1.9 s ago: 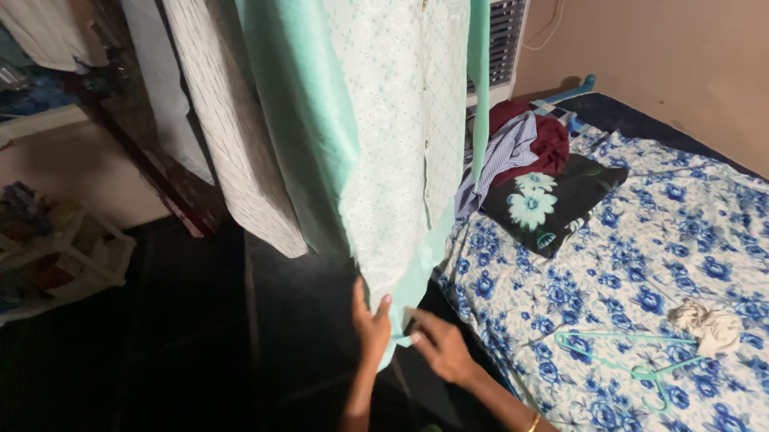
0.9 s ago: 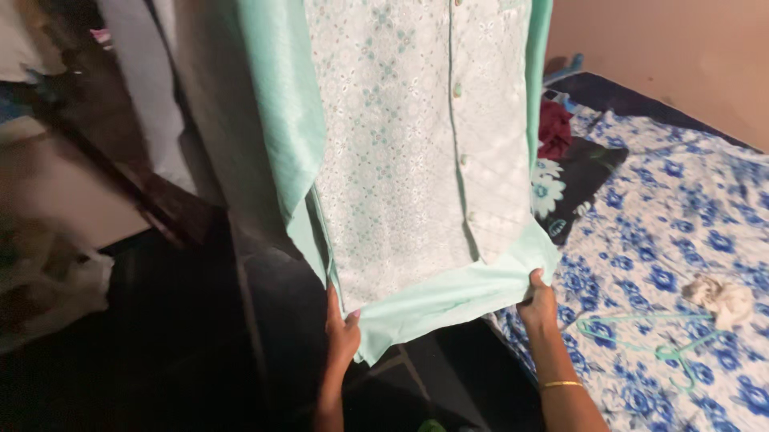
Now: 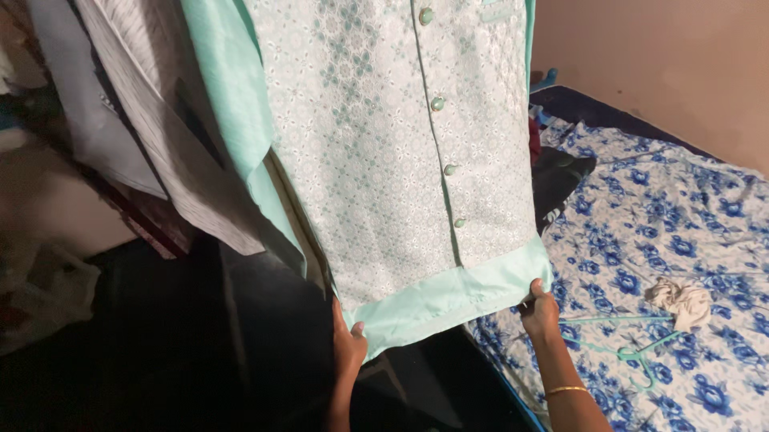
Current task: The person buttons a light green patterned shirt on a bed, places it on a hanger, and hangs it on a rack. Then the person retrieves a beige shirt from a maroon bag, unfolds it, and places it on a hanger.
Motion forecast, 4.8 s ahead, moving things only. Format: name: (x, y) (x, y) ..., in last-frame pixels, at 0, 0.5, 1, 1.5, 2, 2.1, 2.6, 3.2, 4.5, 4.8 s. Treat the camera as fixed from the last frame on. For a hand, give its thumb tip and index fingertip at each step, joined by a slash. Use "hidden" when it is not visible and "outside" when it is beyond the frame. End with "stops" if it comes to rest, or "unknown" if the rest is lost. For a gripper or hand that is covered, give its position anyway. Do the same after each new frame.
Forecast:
light green patterned shirt: (396, 126) (401, 133) (389, 110) (389, 110) (389, 110) (389, 110) (389, 110) hidden hidden hidden
left hand: (360, 323)/(334, 298) (375, 336)/(359, 319) (384, 346)/(385, 343) (451, 363)/(451, 365) (515, 398)/(514, 399) (530, 403)/(529, 403) outside outside outside outside
right hand: (537, 275)/(531, 274) (544, 271)/(538, 272) (560, 292)/(542, 300) (606, 389)/(596, 386) outside outside outside outside outside outside

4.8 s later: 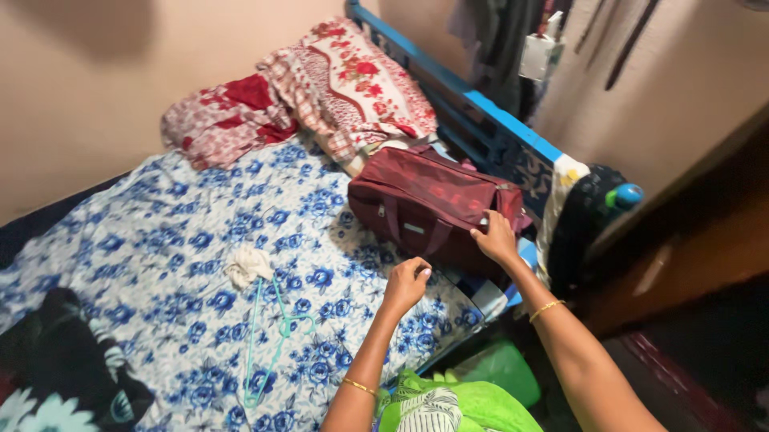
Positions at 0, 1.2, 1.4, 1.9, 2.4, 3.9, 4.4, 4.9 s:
maroon duffel bag: (435, 206) (438, 203) (444, 201) (443, 200) (445, 198) (458, 203) (410, 176) (468, 200)
beige shirt: hidden hidden hidden (439, 211) (439, 211) (475, 237) (458, 159) (369, 184)
left hand: (428, 270)/(428, 267) (445, 251)/(446, 228) (440, 254)/(446, 229) (432, 259)/(440, 240) (438, 238)/(436, 230) (413, 203)/(414, 161) (434, 181)/(430, 151) (381, 196)/(380, 184)
right hand: (472, 231)/(486, 210) (455, 225)/(469, 241) (461, 220)/(471, 229) (517, 140)/(510, 147) (458, 178)/(469, 141) (440, 231)/(435, 228) (489, 118)/(476, 114) (343, 230)/(316, 200)

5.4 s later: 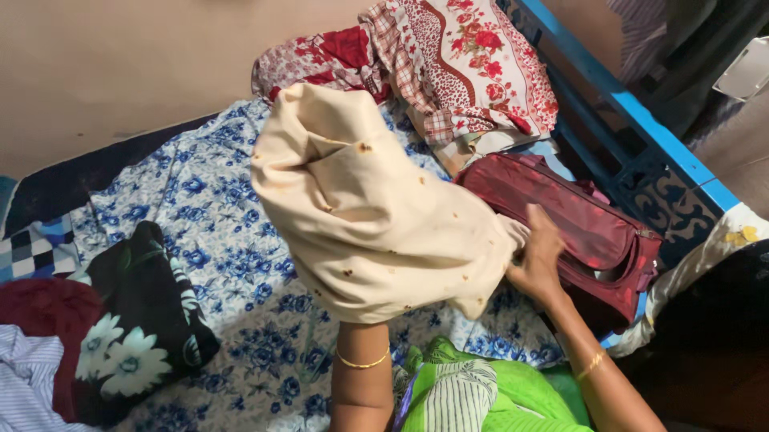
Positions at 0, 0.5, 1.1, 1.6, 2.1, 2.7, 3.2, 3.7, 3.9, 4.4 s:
beige shirt: (373, 216) (337, 234) (412, 240) (411, 269) (417, 273) (437, 285) (490, 320) (475, 345) (453, 365) (367, 391)
left hand: (372, 220)/(371, 206) (332, 236)/(322, 219) (355, 291)/(339, 253) (356, 247)/(383, 232) (362, 247)/(376, 227) (365, 276)/(368, 259) (479, 288)/(450, 262) (440, 324)/(436, 300) (407, 342)/(404, 324) (280, 396)/(260, 383)
right hand: (490, 255)/(525, 207) (434, 217)/(435, 189) (414, 213)/(409, 191) (423, 322)/(379, 284) (467, 248)/(465, 217) (500, 214)/(495, 193) (481, 278)/(462, 248) (459, 323)/(434, 280) (429, 324)/(410, 297) (333, 307)/(323, 304)

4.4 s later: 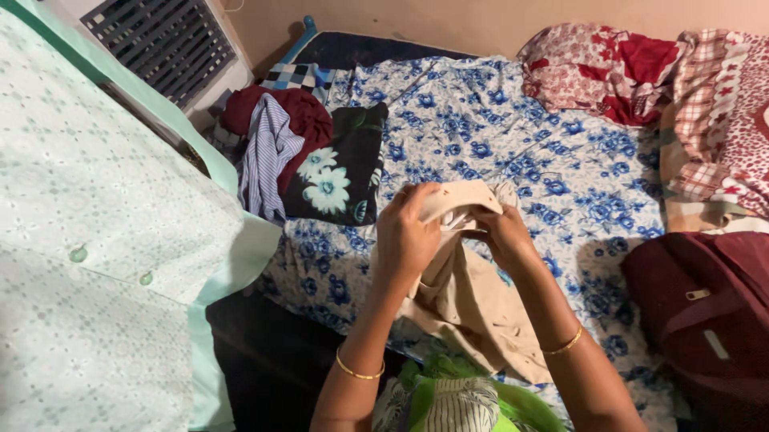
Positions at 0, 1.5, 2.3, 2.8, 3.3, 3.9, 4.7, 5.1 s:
beige shirt: (463, 276) (522, 157) (505, 173) (482, 188) (460, 141) (425, 165) (376, 166) (359, 183)
left hand: (433, 210)/(435, 186) (344, 146)/(338, 123) (334, 151)/(351, 112) (347, 119)/(344, 106) (304, 56)/(281, 17) (275, 62)/(259, 39) (275, 87)/(254, 66) (280, 101)/(259, 76)
right hand: (478, 206)/(471, 200) (731, 9)/(727, 12) (731, 3)/outside (641, 63)/(646, 64) (625, 125)/(637, 102) (616, 211)/(617, 195) (505, 230)/(499, 216) (494, 273)/(491, 260)

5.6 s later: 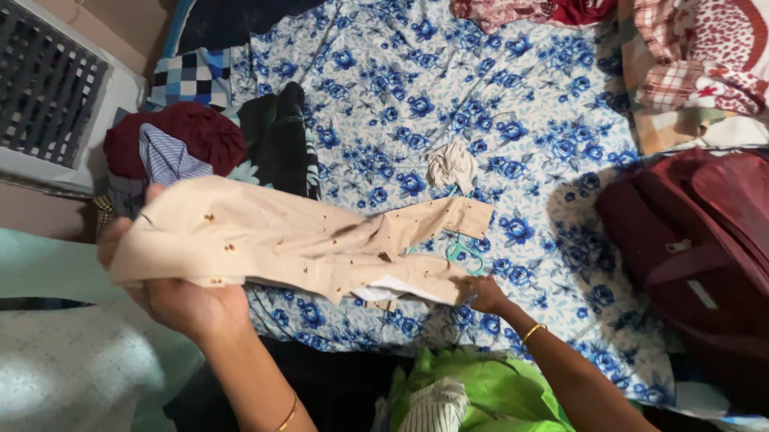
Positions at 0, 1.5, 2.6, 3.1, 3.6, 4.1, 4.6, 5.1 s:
beige shirt: (300, 246) (333, 273) (379, 296) (494, 373) outside (591, 429) (598, 419) outside
mint green plastic hanger: (447, 248) (467, 233) outside outside outside outside outside outside
left hand: (149, 241)/(120, 225) (255, 288)/(249, 275) (393, 221)/(382, 225) (618, 412)/(629, 412) (701, 399)/outside outside outside outside
right hand: (463, 296)/(457, 280) (456, 275)/(450, 263) (487, 374)/(464, 370) (622, 392)/(588, 384) outside outside outside outside

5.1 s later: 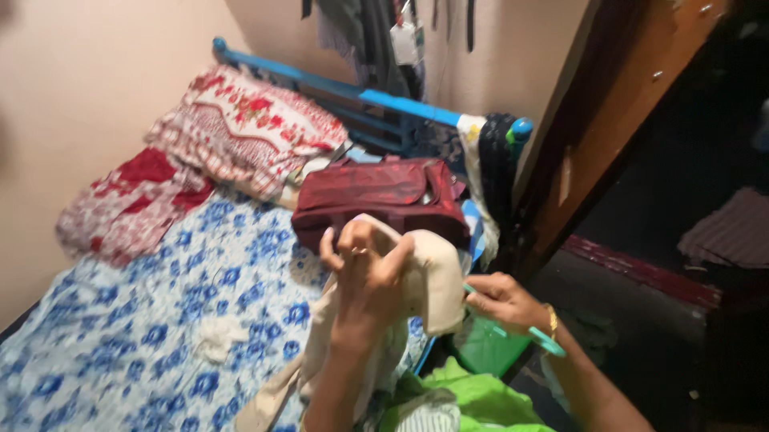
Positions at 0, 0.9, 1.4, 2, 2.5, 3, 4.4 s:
beige shirt: (384, 312) (311, 350) (296, 358) (266, 377) (166, 412) (193, 407) (215, 338)
mint green plastic hanger: (487, 306) (419, 262) (369, 232) (309, 236) (135, 176) (142, 279) (129, 303)
left hand: (411, 261)/(409, 235) (285, 303)/(278, 275) (254, 288)/(248, 289) (174, 353)/(180, 330) outside outside (88, 431)/(55, 384)
right hand: (467, 299)/(455, 301) (451, 262)/(434, 260) (404, 212)/(404, 224) (361, 204)/(351, 196) (251, 343)/(231, 313) (226, 234)/(219, 233) (178, 179)/(173, 157)

